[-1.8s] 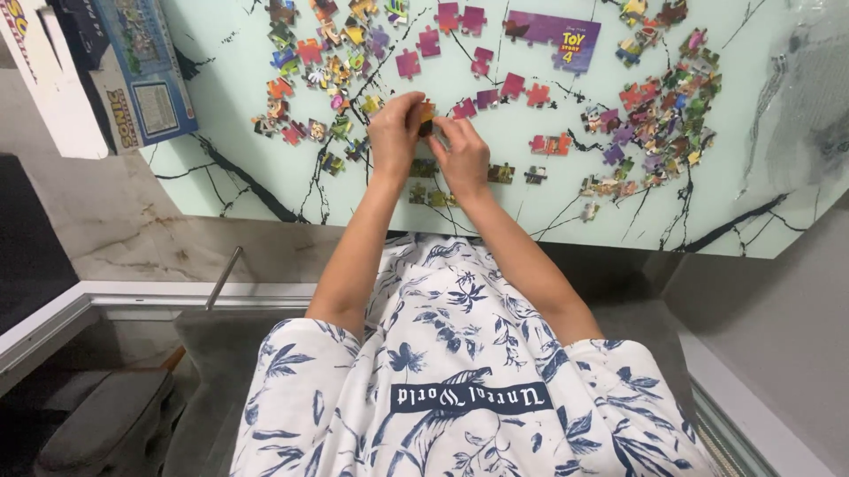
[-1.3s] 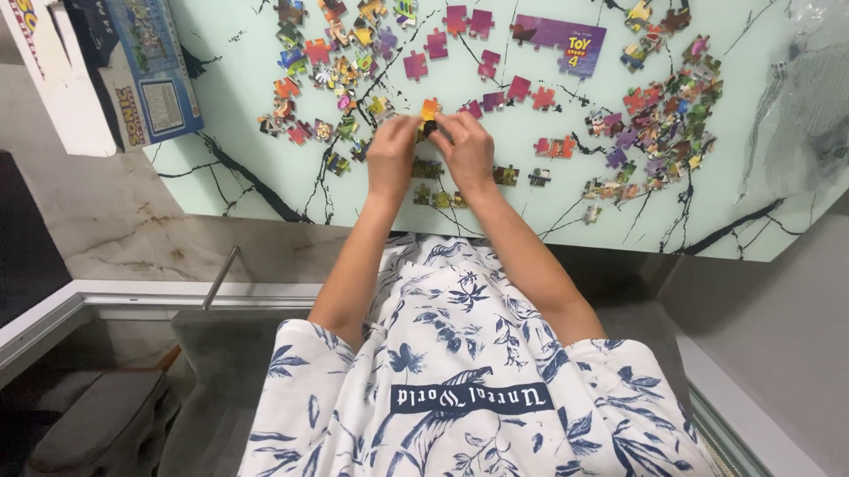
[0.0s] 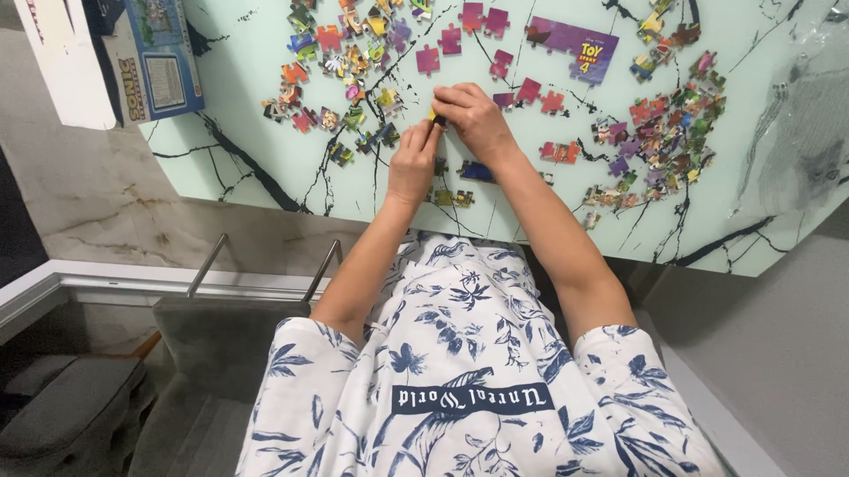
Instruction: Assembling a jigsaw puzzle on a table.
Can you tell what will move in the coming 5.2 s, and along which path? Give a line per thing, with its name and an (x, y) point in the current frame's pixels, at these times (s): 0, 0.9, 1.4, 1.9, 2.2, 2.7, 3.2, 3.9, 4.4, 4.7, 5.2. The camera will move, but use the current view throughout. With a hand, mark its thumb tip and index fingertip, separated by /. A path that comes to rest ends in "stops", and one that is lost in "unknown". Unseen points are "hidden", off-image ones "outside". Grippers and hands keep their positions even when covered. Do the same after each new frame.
pinkish-red puzzle piece: (302, 121) (302, 121) (302, 121) (302, 121) (302, 121) (301, 135) (310, 145) hidden hidden hidden (318, 156)
left hand: (430, 144)/(435, 123) (403, 156)/(405, 142) (362, 166)/(355, 166) (385, 177)/(377, 162) (379, 177)/(368, 159) (338, 160)/(317, 140) (337, 165)/(324, 149) (329, 125)/(318, 90) (333, 123)/(332, 94) (350, 128)/(365, 104) (364, 106)/(380, 73)
right hand: (450, 115)/(434, 101) (435, 134)/(437, 107) (412, 120)/(406, 101) (399, 149)/(404, 128) (388, 155)/(388, 135) (361, 159)/(347, 135) (355, 134)/(318, 110) (368, 121)/(355, 89) (386, 116)/(377, 80) (402, 101)/(400, 71) (414, 86)/(416, 53)

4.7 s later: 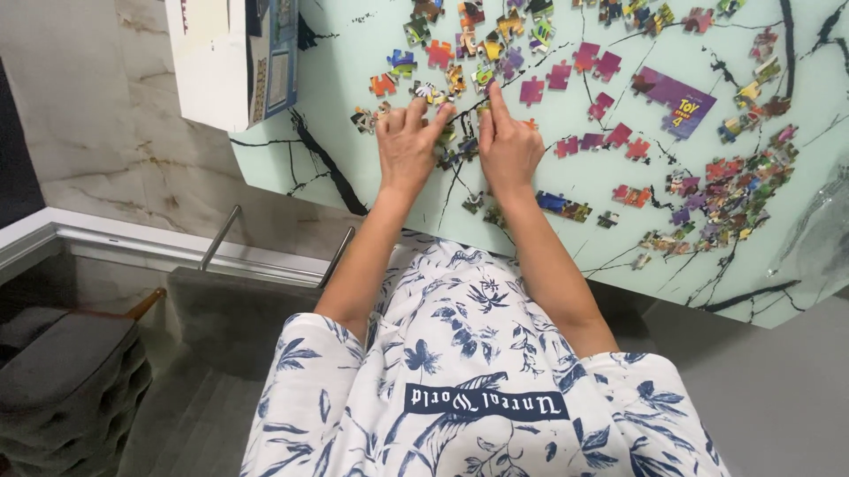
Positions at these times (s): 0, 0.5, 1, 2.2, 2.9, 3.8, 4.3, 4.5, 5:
dark brown puzzle piece: hidden hidden hidden hidden hidden hidden (687, 32) (693, 35) (731, 16)
left hand: (426, 126)/(449, 106) (445, 107)/(471, 79) (447, 91)/(472, 53) (417, 50)/(398, 27) (482, 54)/(501, 27) (511, 49)/(548, 15) (528, 54)/(572, 17) (567, 35)/outside (560, 61)/(605, 24)
right hand: (485, 111)/(493, 82) (499, 98)/(510, 67) (499, 81)/(502, 40) (480, 82)/(488, 55) (523, 84)/(542, 47) (557, 64)/(582, 21) (586, 77)/(613, 42) (588, 81)/(611, 42) (618, 40)/outside

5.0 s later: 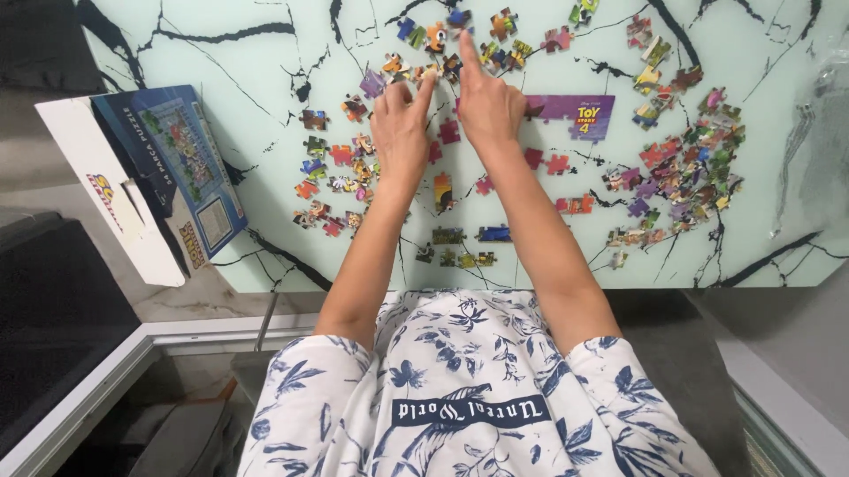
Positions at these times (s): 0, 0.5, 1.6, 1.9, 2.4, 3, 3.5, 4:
dark puzzle piece with yellow markings: (519, 54) (519, 54) (506, 87) (502, 96) (484, 217) (443, 213) (441, 216) (433, 217)
left hand: (413, 112)/(429, 72) (422, 123)/(444, 84) (437, 108)/(443, 82) (419, 155)/(425, 134) (418, 251)/(423, 233) (407, 266)/(412, 244) stops
right hand: (463, 72)/(467, 27) (512, 75)/(509, 36) (481, 53)/(507, 24) (514, 97)/(514, 87) (489, 235)/(491, 230) (436, 241)/(444, 238) (428, 243)/(440, 246) (424, 251)/(422, 232)

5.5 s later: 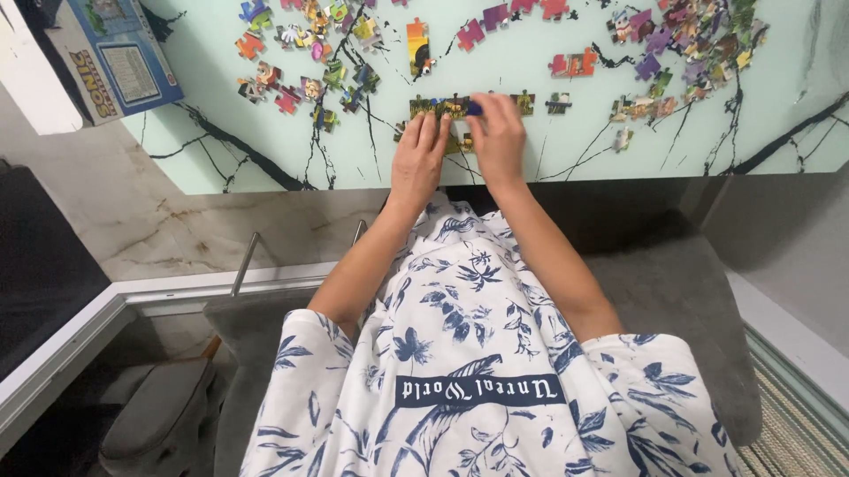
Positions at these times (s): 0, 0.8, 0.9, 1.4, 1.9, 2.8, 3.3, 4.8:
left hand: (433, 148)/(444, 114) (427, 144)/(435, 107) (425, 142)/(430, 107) (424, 143)/(429, 108) (423, 144)/(435, 110) (426, 143)/(430, 108) (418, 147)/(423, 113) (470, 164)/(465, 136)
right hand: (469, 117)/(474, 94) (468, 138)/(456, 110) (463, 137)/(457, 108) (463, 126)/(463, 101) (445, 112)/(444, 90) (447, 119)/(444, 91) (456, 122)/(449, 95) (501, 143)/(489, 114)

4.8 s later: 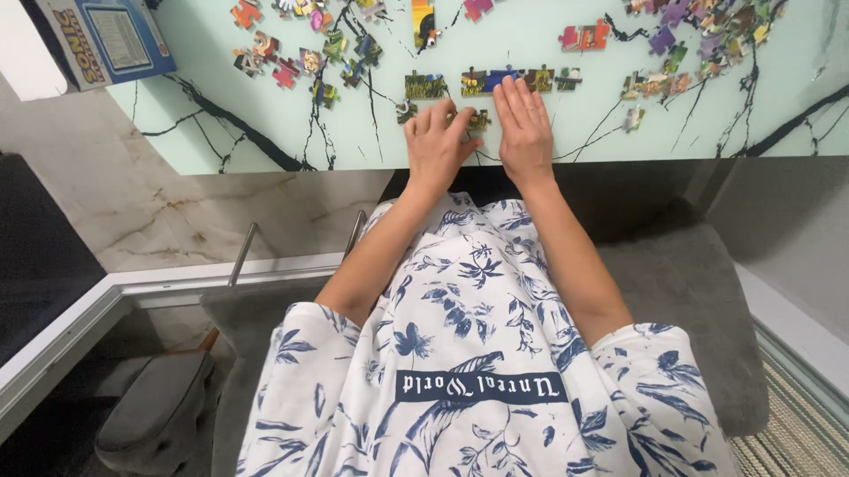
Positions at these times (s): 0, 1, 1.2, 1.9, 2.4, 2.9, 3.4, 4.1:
yellow-green puzzle piece: (452, 119) (452, 119) (452, 119) (452, 119) (452, 119) (454, 123) (448, 117) (452, 90)
left hand: (478, 139)/(473, 108) (453, 91)/(455, 79) (453, 91)/(454, 80) (421, 103)/(421, 77) (402, 105)/(414, 79) (422, 120)/(407, 91) (438, 111)/(435, 89) (410, 106)/(407, 85)
right hand: (510, 116)/(498, 84) (492, 104)/(478, 83) (490, 108)/(477, 83) (465, 107)/(455, 87) (469, 108)/(458, 87) (447, 139)/(459, 112) (455, 125)/(461, 116) (461, 94)/(472, 88)

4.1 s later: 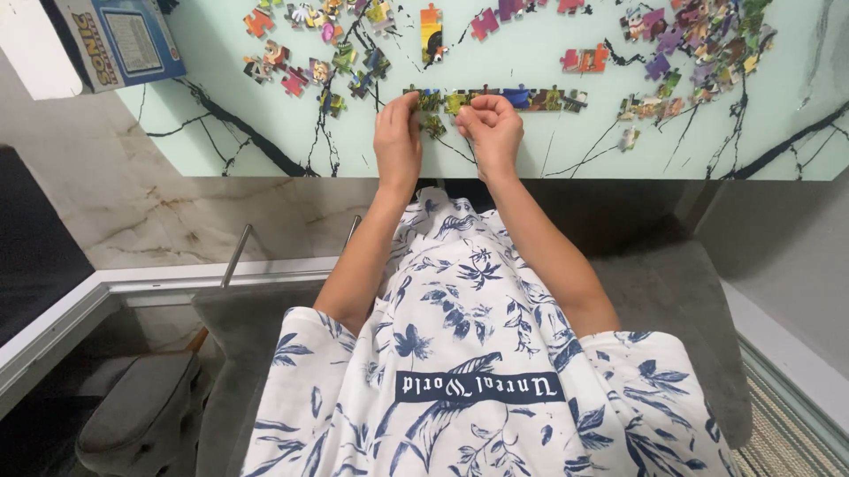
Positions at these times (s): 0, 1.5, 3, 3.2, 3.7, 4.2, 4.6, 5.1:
yellow-green puzzle piece: (454, 103) (409, 81) (401, 57) stops
leafy green puzzle piece: (434, 126) hidden (442, 125) (450, 121) (443, 100) (436, 93) (439, 93) hidden
dark olive puzzle piece: hidden (406, 131) (417, 130) (419, 128) (417, 128) (415, 129) (413, 129) (428, 124)
left hand: (414, 116)/(412, 97) (400, 76)/(408, 66) (414, 144)/(410, 121) (417, 142)/(407, 118) (426, 133)/(419, 102) (423, 133)/(420, 104) (410, 139)/(399, 114) (412, 140)/(409, 126)
right hand: (463, 108)/(473, 102) (424, 135)/(414, 106) (446, 132)/(456, 130) (459, 130)/(468, 126) (454, 109)/(475, 111) (440, 105)/(455, 95) (433, 115)/(441, 82) (440, 139)/(440, 131)

